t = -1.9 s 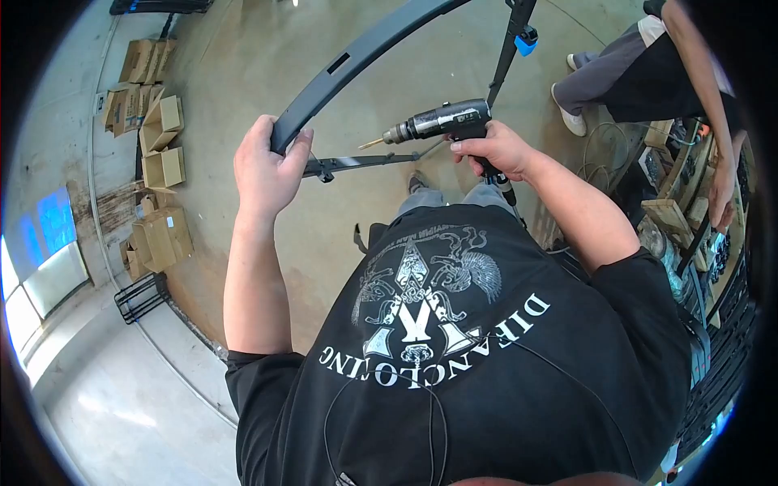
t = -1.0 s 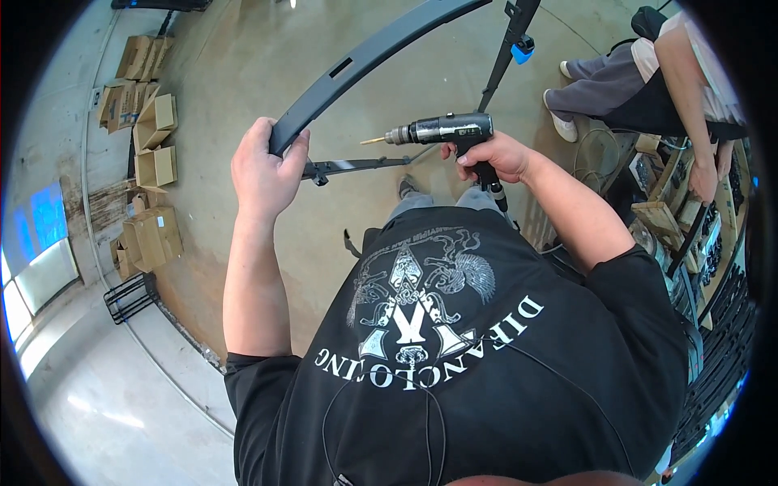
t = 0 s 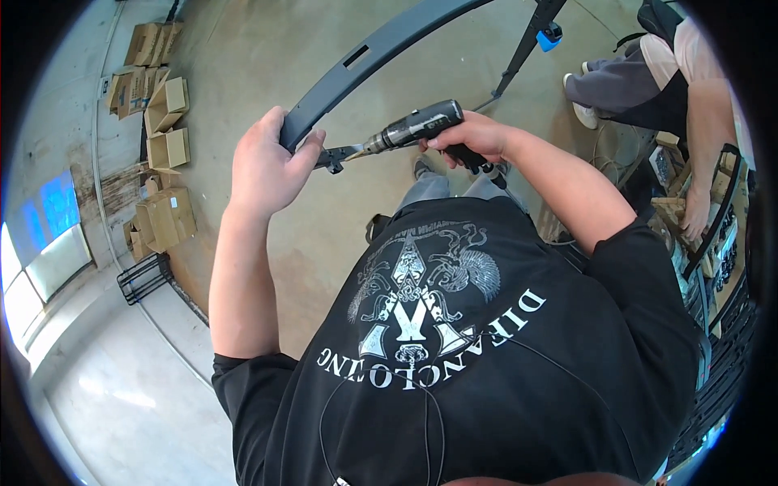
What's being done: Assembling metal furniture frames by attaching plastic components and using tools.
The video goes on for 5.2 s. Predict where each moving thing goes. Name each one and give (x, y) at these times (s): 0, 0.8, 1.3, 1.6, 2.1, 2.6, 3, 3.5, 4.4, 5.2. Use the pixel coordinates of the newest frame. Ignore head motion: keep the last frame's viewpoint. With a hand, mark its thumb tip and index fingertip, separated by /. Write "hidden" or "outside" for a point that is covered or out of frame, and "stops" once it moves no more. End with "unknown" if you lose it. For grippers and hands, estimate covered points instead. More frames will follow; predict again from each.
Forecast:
black pneumatic drill: (425, 125) (414, 123) (411, 120) (408, 119) (420, 113) (415, 115) stops
right hand: (434, 146)/(420, 140) (422, 143)/(417, 146) (425, 146)/(407, 144) (418, 145)/(413, 146) (427, 143)/(421, 139) (422, 144)/(414, 142) stops

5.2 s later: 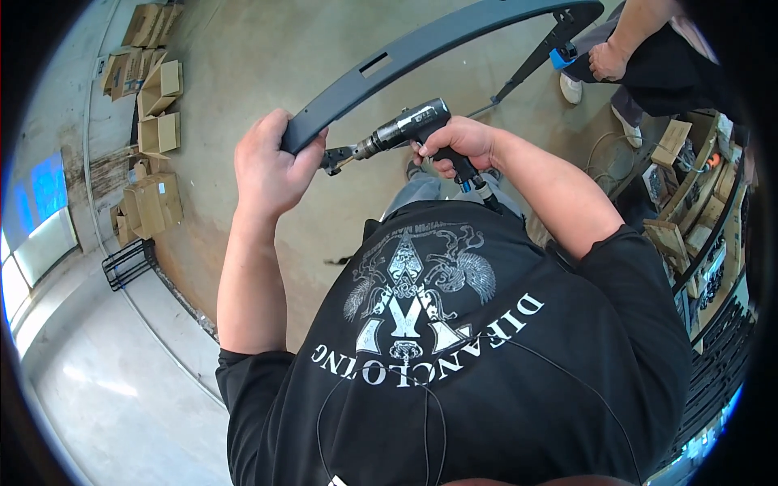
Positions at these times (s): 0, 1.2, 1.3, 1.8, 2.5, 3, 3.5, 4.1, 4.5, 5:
left hand: (321, 130)/(292, 142) (321, 133)/(292, 142) (320, 136)/(294, 143) (321, 133)/(296, 141) (318, 130)/(292, 138) (315, 138)/(294, 144) (308, 142)/(292, 144) stops

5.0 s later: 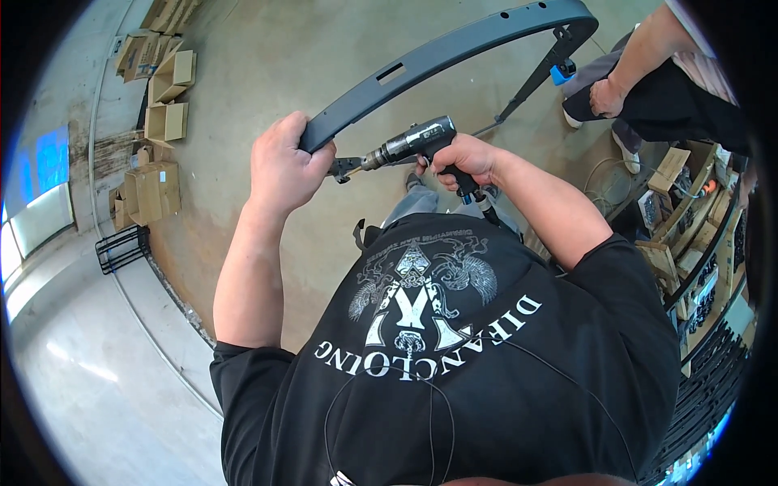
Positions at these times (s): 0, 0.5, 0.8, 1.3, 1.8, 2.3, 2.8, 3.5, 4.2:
right hand: (435, 170)/(423, 166) (428, 168)/(422, 164) (427, 166)/(418, 164) (422, 166)/(420, 165) (421, 159)/(421, 163) (424, 157)/(419, 159) stops

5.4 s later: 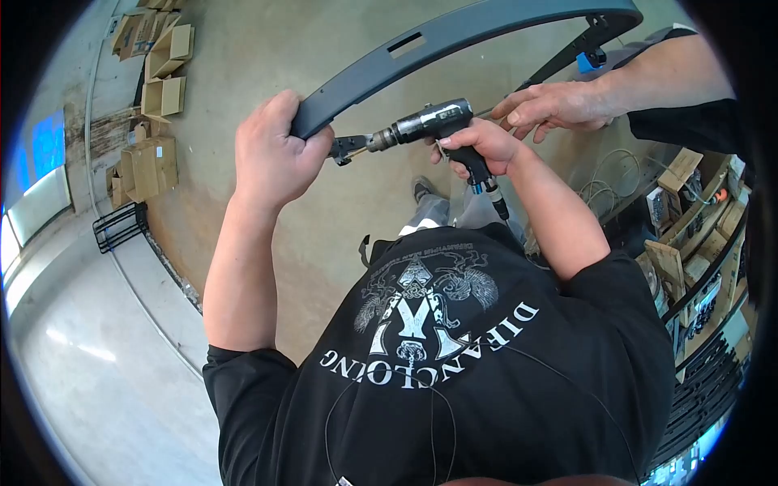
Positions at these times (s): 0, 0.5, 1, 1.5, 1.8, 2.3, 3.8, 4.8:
black metal frame with blue clip: (453, 29) (468, 36) (446, 35) (442, 38) (445, 35) (445, 38) (459, 57) (610, 142)
black pneumatic drill: (438, 123) (442, 125) (474, 132) (492, 119) (514, 112) (529, 97) hidden (363, 206)
left hand: (320, 130)/(298, 128) (327, 135)/(305, 133) (320, 127)/(303, 123) (321, 130)/(301, 129) (322, 129)/(302, 129) (317, 138)/(294, 138) (338, 142)/(307, 139) (447, 132)/(435, 107)
right hand: (442, 144)/(428, 141) (458, 142)/(443, 140) (477, 155)/(464, 150) (497, 153)/(481, 144) (517, 149)/(501, 139) (527, 122)/(518, 122) (513, 241)/(523, 223) (719, 236)/(722, 235)

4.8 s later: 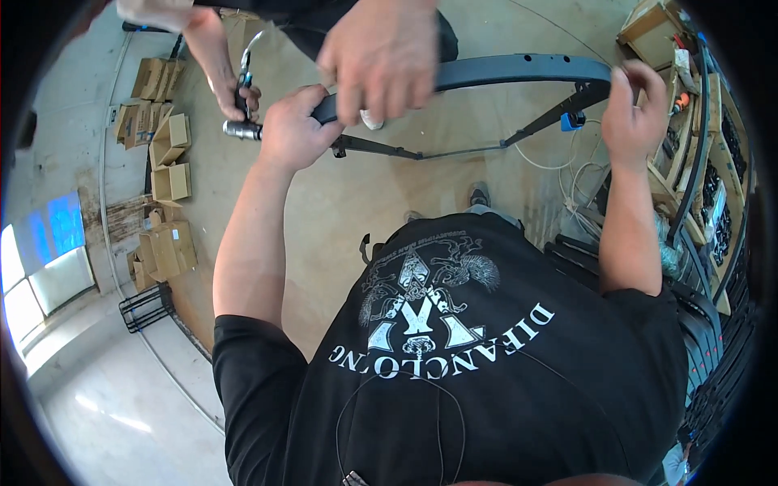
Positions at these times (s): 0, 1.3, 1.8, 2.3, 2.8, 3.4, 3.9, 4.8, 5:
black metal frame with blue clip: (468, 72) (463, 61) (462, 59) (461, 58) (461, 59) (442, 61) (454, 154) (354, 182) (349, 218)
left hand: (337, 119)/(327, 107) (343, 106)/(332, 87) (344, 106)/(333, 88) (345, 103)/(330, 89) (346, 104)/(329, 93) (347, 105)/(335, 91) (362, 181)/(344, 175) (268, 139)/(255, 134) (282, 130)/(261, 126)
right hand: (614, 69)/(620, 68) (536, 41)/(554, 51) (538, 40)/(553, 50) (538, 39)/(553, 49) (538, 40)/(555, 50) (542, 42)/(558, 52) (565, 119)/(582, 127) (442, 264)/(470, 256) (405, 307)/(424, 311)

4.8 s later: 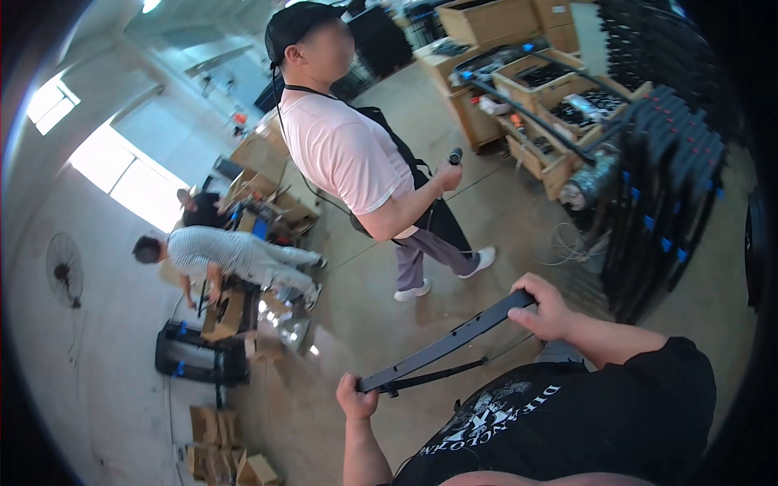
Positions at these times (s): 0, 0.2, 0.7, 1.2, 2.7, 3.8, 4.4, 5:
black metal frame with blue clip: (444, 345) (460, 371) (636, 415) hidden hidden hidden hidden hidden
left hand: (373, 382)/(362, 384) (379, 370)/(363, 375) (562, 378)/(538, 381) (726, 351)/(733, 335) (744, 251)/(741, 251) unknown
right hand: (514, 312)/(519, 296) (539, 370)/(549, 358) (680, 438)/(689, 436) unknown

